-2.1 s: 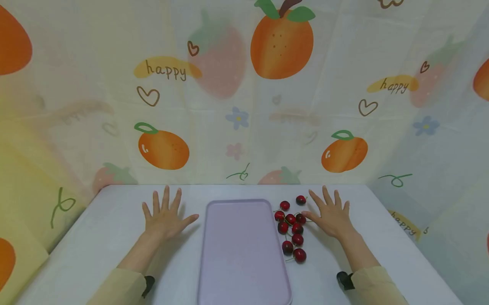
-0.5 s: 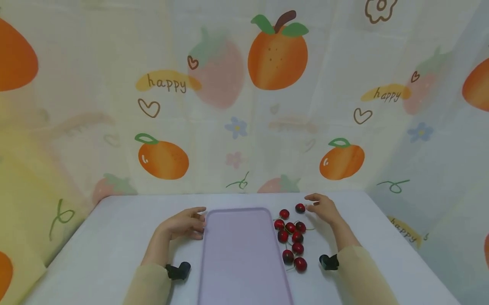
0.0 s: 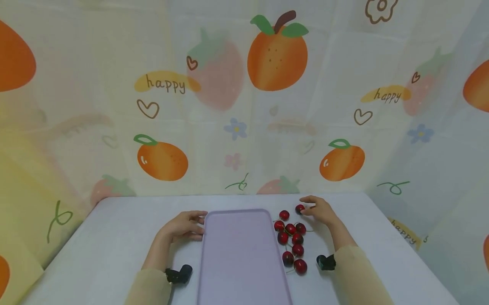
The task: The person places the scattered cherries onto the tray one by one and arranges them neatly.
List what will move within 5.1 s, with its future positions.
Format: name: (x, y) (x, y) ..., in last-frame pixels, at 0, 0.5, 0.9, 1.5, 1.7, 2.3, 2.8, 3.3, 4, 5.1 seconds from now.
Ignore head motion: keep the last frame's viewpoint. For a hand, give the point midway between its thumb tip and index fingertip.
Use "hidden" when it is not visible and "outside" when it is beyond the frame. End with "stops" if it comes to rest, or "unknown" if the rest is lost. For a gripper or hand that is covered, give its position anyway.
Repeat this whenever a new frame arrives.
dark red cherry: (300, 209) (300, 208) (301, 209) (302, 204) (300, 202) (290, 194) (276, 192) (264, 194) (243, 201) (216, 213)
right hand: (296, 206) (295, 208) (295, 209) (295, 203) (294, 200) (285, 193) (272, 191) (258, 193) (236, 199) (210, 213)

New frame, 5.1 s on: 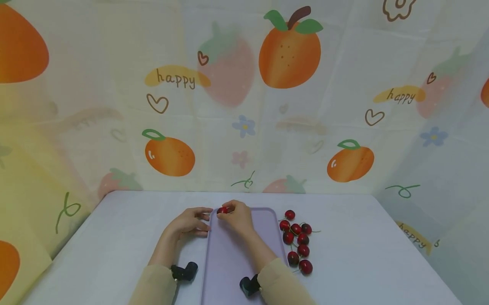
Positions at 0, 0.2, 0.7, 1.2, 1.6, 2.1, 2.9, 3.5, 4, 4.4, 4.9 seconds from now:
right hand: (216, 211) (215, 212) (213, 214) (212, 215) (213, 215) (216, 212) (240, 200) (270, 193) (297, 199) (309, 209) (313, 219)

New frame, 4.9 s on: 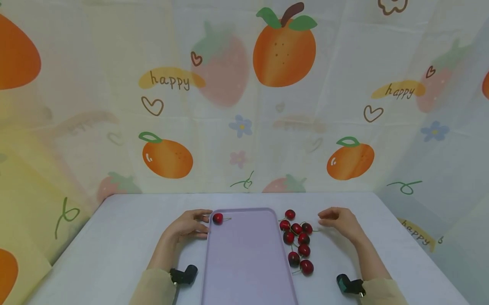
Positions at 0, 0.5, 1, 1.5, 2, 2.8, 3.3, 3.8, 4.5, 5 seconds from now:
dark red cherry: (306, 228) (306, 228) (306, 228) (306, 228) (306, 228) (306, 223) (301, 218) (295, 215) (274, 213) (256, 213)
right hand: (314, 218) (315, 227) (315, 229) (314, 228) (315, 227) (315, 220) (312, 215) (305, 211) (286, 209) (268, 207)

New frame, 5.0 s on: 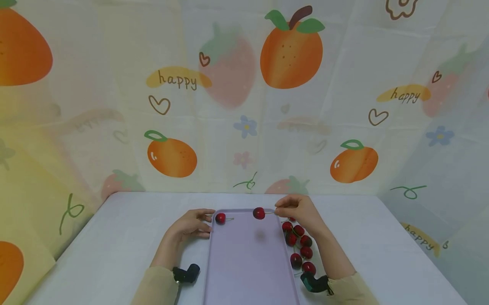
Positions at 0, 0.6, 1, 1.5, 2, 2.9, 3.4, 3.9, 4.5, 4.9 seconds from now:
dark red cherry: (259, 213) (240, 216) (230, 217) (221, 224) (218, 226) (219, 230) stops
right hand: (271, 208) (252, 211) (242, 212) (233, 218) (230, 221) (229, 225) (229, 225) (232, 222) (237, 215) (246, 209)

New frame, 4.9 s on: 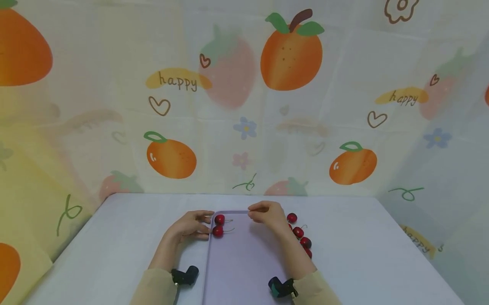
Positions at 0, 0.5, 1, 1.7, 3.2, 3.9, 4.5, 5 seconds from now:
right hand: (245, 210) (272, 202) (293, 204) (303, 212) (300, 224) (300, 225) (300, 223) (300, 220)

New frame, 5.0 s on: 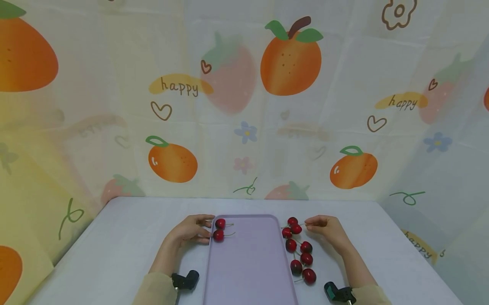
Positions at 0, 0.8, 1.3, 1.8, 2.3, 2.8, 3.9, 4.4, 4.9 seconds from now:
red cherry: (296, 229) (291, 223) (285, 216) (274, 215) (263, 213) (247, 219) (220, 237) (217, 243) (217, 249)
right hand: (301, 223) (297, 218) (292, 212) (283, 210) (271, 210) (255, 217) (230, 235) (226, 241) (225, 246)

